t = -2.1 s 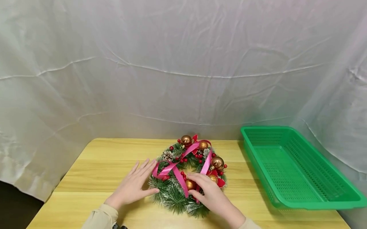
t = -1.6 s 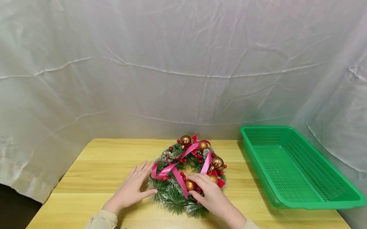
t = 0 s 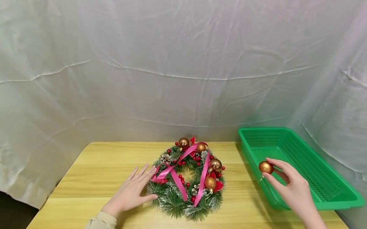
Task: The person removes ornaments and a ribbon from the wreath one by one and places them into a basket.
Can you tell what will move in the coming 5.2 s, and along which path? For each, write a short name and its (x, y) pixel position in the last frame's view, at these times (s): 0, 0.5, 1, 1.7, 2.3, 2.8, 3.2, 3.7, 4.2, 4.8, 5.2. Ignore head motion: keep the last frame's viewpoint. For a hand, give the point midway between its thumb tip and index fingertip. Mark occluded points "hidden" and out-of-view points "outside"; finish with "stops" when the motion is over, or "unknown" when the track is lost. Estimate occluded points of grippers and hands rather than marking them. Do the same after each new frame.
matte gold ball ornament: (265, 167) (277, 169) (281, 170) (281, 180) (285, 189) stops
right hand: (266, 168) (276, 169) (281, 171) (278, 179) (277, 179) (241, 173) (215, 178) (211, 181) (208, 183) (210, 181) (212, 180)

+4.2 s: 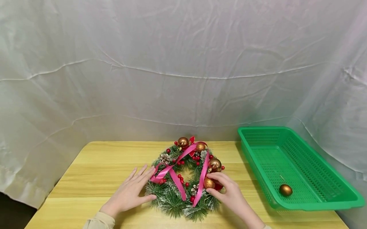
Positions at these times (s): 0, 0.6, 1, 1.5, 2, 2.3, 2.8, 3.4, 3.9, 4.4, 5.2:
glittery gold ball ornament: (209, 183) (210, 182) (212, 179) (219, 175) (236, 169) (245, 169) (254, 169) (265, 165) (274, 161) (280, 163) (288, 168)
right hand: (208, 183) (210, 181) (211, 180) (220, 174) (236, 169) (245, 169) (254, 170) (265, 164) (275, 160) (281, 161) (288, 166)

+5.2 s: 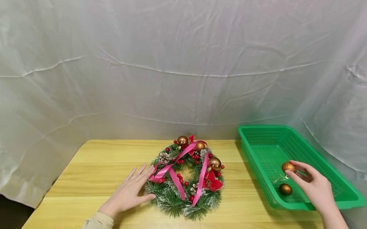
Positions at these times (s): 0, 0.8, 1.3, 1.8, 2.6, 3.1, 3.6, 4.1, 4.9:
glittery gold ball ornament: (288, 168) (284, 173) (279, 179) hidden hidden hidden hidden hidden hidden
shiny bronze ball ornament: (214, 164) (214, 164) (214, 164) (214, 164) (214, 164) (214, 164) (214, 164) (215, 163) (226, 160)
right hand: (288, 166) (285, 170) (283, 170) (276, 166) (230, 161) (215, 162) (213, 163) (216, 162) (226, 161)

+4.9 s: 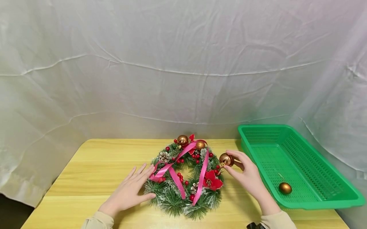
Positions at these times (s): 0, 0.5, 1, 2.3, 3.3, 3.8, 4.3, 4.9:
shiny bronze ball ornament: (226, 160) (238, 162) (250, 164) (282, 169) (298, 173) (299, 175) (301, 176) (305, 178)
right hand: (226, 160) (238, 162) (250, 165) (283, 168) (297, 171) (299, 173) (300, 173) (306, 173)

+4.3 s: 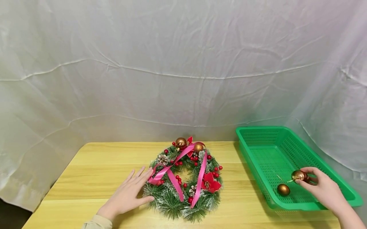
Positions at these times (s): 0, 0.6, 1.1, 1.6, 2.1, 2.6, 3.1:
shiny bronze ball ornament: (298, 177) (303, 178) (292, 183) stops
right hand: (298, 174) (303, 174) (299, 169) (248, 148) (197, 145) stops

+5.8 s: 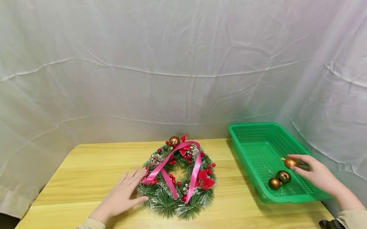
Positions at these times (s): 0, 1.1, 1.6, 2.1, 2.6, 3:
glittery gold ball ornament: (290, 163) (293, 181) (287, 192) stops
right hand: (290, 162) (293, 181) (290, 178) (263, 154) (219, 133) (197, 126)

